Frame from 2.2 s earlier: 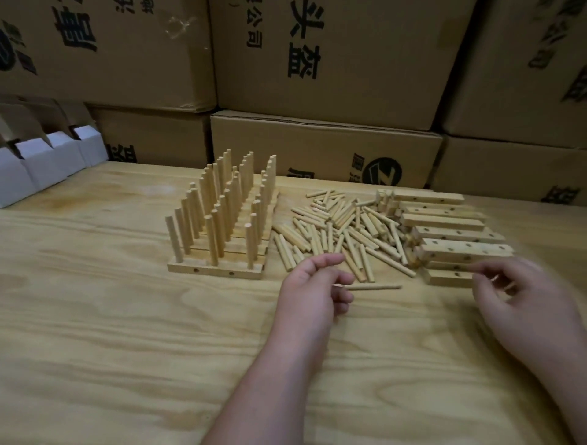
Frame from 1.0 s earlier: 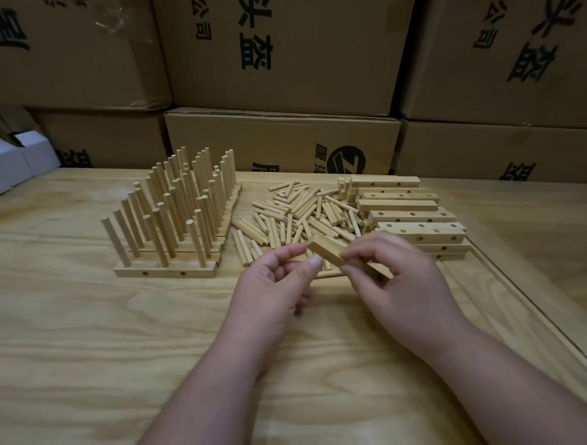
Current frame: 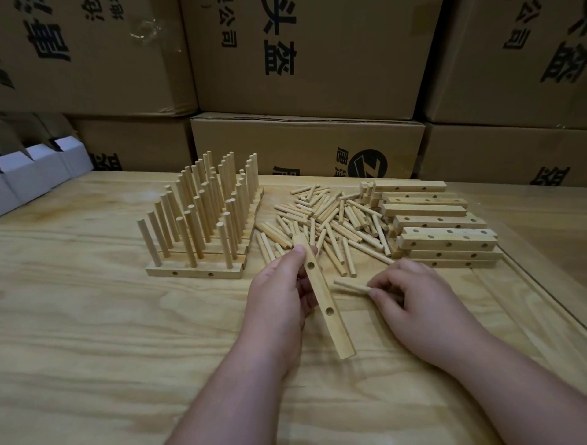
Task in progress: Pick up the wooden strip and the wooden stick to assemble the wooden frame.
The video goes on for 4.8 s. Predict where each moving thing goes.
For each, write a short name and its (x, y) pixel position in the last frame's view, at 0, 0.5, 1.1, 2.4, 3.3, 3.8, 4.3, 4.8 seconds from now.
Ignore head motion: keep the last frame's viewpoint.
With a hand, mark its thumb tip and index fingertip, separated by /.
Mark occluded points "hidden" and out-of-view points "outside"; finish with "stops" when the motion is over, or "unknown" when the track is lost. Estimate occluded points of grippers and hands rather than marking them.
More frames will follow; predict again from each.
wooden strip with holes: (324, 295) (323, 301) (314, 293) (317, 296) (326, 308) (324, 311) (327, 316) (333, 301)
wooden dowel stick: (356, 288) (366, 269) (376, 264) (375, 262) (377, 263) (377, 270) (373, 270) (387, 255)
left hand: (302, 245)/(327, 246) (304, 248)/(331, 249) (303, 257)/(321, 238) (305, 243)/(334, 258) (330, 249)/(340, 253) (337, 256)/(343, 258) (344, 265)/(341, 264) (335, 255)/(345, 261)
right hand: (369, 289)/(364, 290) (373, 279)/(367, 272) (382, 274)/(376, 260) (383, 271)/(374, 253) (379, 272)/(370, 255) (376, 274)/(369, 260) (380, 269)/(367, 266) (404, 248)/(401, 233)

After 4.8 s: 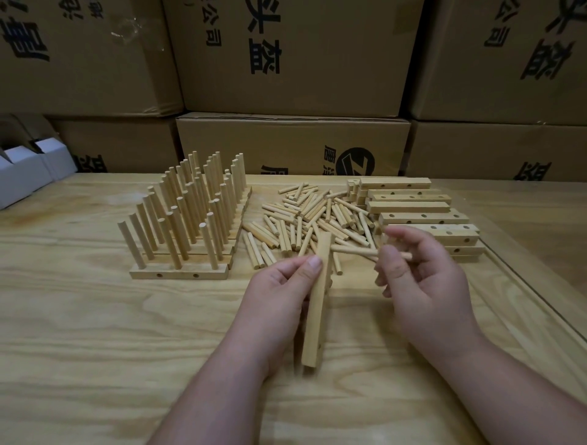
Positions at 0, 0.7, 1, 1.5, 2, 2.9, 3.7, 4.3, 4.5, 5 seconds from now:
wooden strip with holes: (317, 299) (290, 278) (290, 279) (287, 279) (286, 279) (290, 284) (289, 284) (289, 283) (290, 284) (283, 279)
wooden dowel stick: (369, 252) (306, 212) (309, 213) (319, 221) (328, 232) (339, 242) (334, 238) (334, 236) (338, 239) (312, 219)
wooden dowel stick: (336, 259) (347, 271) (343, 274) (320, 276) (329, 277) (330, 280) (329, 280) (327, 280) (330, 280) (319, 254)
left hand: (318, 254)/(329, 259) (273, 243)/(294, 252) (274, 243)/(295, 253) (276, 241)/(297, 255) (282, 239)/(296, 254) (295, 241)/(307, 261) (290, 240)/(301, 257) (290, 240)/(303, 254) (291, 241)/(303, 255) (272, 237)/(293, 253)
right hand: (384, 245)/(382, 230) (345, 287)/(338, 274) (352, 282)/(356, 282) (340, 288)/(335, 280) (340, 285)/(335, 276) (346, 283)/(337, 275) (343, 283)/(331, 277) (343, 283)/(329, 275) (345, 283)/(332, 273) (374, 251)/(357, 241)

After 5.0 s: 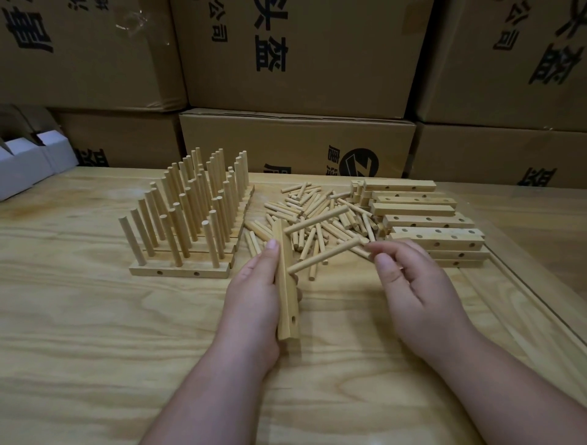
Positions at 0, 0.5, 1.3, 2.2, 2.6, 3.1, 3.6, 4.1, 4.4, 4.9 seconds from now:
wooden strip with holes: (286, 280) (284, 277) (273, 267) (280, 268) (290, 270) (293, 269) (291, 270) (291, 269) (276, 269) (299, 274)
wooden dowel stick: (316, 219) (309, 213) (301, 215) (315, 219) (336, 224) (339, 225) (334, 223) (334, 221) (306, 213) (346, 229)
wooden dowel stick: (324, 255) (318, 251) (312, 248) (322, 254) (335, 265) (338, 267) (336, 264) (336, 264) (316, 249) (346, 271)
wooden dowel stick: (360, 252) (364, 259) (349, 273) (327, 306) (325, 313) (325, 316) (329, 318) (330, 317) (326, 299) (343, 327)
left hand: (275, 237)/(297, 254) (268, 234)/(292, 245) (276, 247)/(270, 233) (279, 241)/(274, 230) (288, 243)/(289, 235) (294, 242)/(295, 232) (290, 243)/(296, 233) (289, 241)/(295, 228) (268, 242)/(278, 235) (296, 249)/(303, 241)
right hand: (380, 254)/(362, 244) (369, 283)/(369, 276) (364, 279)/(357, 275) (335, 309)/(326, 305) (321, 321)/(307, 308) (320, 324)/(304, 313) (311, 321)/(305, 318) (313, 319)/(314, 320) (326, 304)/(334, 290) (395, 255)/(393, 202)

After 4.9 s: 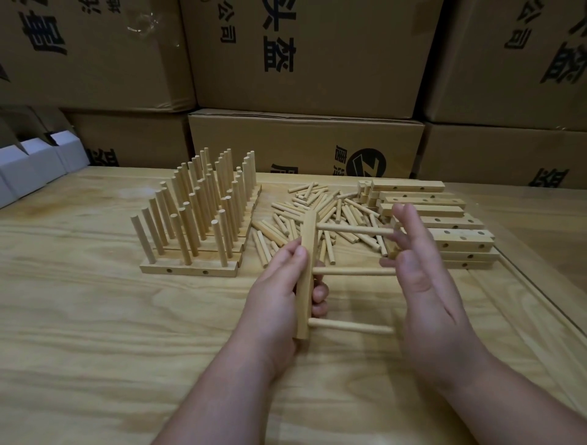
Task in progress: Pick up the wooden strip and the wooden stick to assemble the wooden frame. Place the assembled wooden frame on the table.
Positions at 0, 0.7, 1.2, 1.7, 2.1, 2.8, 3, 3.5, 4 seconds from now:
wooden strip with holes: (306, 273) (326, 281) (325, 282) (297, 277) (303, 280) (333, 270) (307, 262) (225, 276) (187, 277)
wooden dowel stick: (354, 229) (372, 241) (372, 241) (328, 223) (337, 224) (369, 219) (348, 212) (261, 234) (222, 252)
wooden dowel stick: (354, 271) (371, 288) (370, 286) (335, 256) (342, 259) (344, 222) (305, 215) (208, 236) (179, 243)
wooden dowel stick: (351, 327) (366, 346) (369, 344) (342, 303) (347, 308) (308, 242) (255, 233) (157, 243) (137, 239)
left hand: (304, 248)/(310, 240) (327, 258)/(333, 237) (325, 258)/(329, 243) (293, 251)/(324, 257) (299, 251)/(324, 251) (307, 256)/(351, 267) (316, 264)/(348, 269) (329, 273)/(346, 267) unknown
right hand: (404, 256)/(402, 203) (427, 249)/(406, 204) (421, 246)/(414, 196) (393, 239)/(382, 232) (378, 263)/(365, 241) (349, 203)/(340, 189) (299, 177)/(294, 176) (192, 212)/(200, 211) (166, 223)/(170, 223)

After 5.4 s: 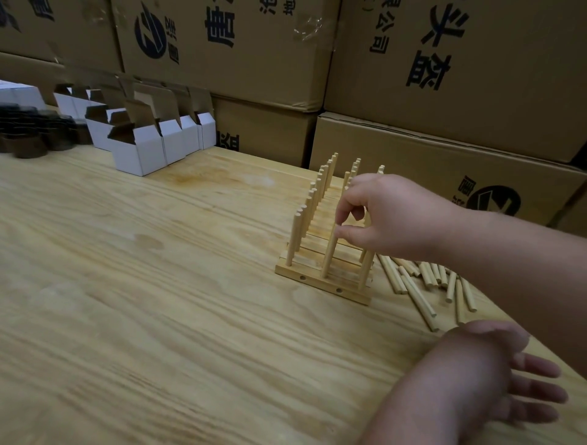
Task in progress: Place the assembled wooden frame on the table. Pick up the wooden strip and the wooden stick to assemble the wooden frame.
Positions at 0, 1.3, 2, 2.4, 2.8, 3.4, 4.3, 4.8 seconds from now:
wooden strip with holes: outside outside outside outside outside (584, 340) (486, 305) (462, 302)
wooden dowel stick: hidden hidden (477, 304) (477, 304) (477, 304) (477, 304) (477, 304) (471, 343)
right hand: (330, 230)/(334, 226) (570, 364)/(579, 356) outside outside outside (549, 353)/(543, 324) (490, 349)/(475, 298) (493, 337)/(494, 327)

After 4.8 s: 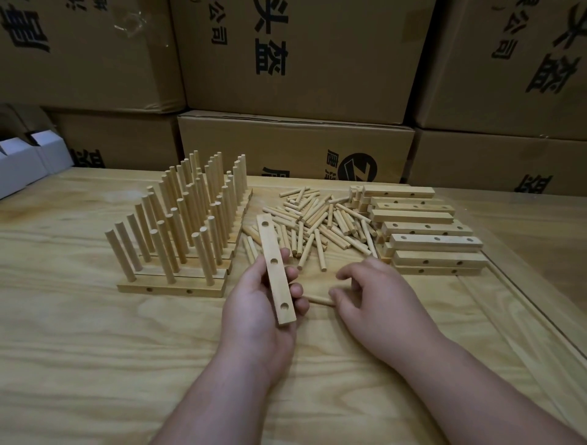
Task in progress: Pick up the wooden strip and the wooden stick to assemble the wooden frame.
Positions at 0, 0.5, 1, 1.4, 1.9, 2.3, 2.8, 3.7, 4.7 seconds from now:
wooden strip with holes: (276, 269) (295, 271) (292, 255) (289, 304) (298, 313) (297, 313) (298, 317) (283, 295) (285, 293)
wooden dowel stick: (320, 300) (331, 271) (363, 251) (351, 252) (338, 246) (334, 251) (335, 256) (300, 223) (308, 225)
wooden dowel stick: (320, 250) (320, 250) (320, 250) (320, 250) (320, 250) (320, 250) (320, 250) (320, 250) (322, 279)
left hand: (272, 255)/(296, 251) (289, 258)/(297, 242) (293, 246)/(315, 243) (273, 247)/(299, 248) (286, 254)/(311, 268) (286, 250)/(310, 263) (294, 252)/(307, 263) (264, 251)/(298, 261) (262, 248)/(302, 255)
right hand: (329, 289)/(332, 280) (349, 278)/(350, 284) (380, 256)/(377, 261) (368, 250)/(365, 243) (356, 243)/(350, 236) (348, 248)/(345, 244) (353, 241)/(362, 269) (317, 289)/(308, 259) (325, 286)/(306, 278)

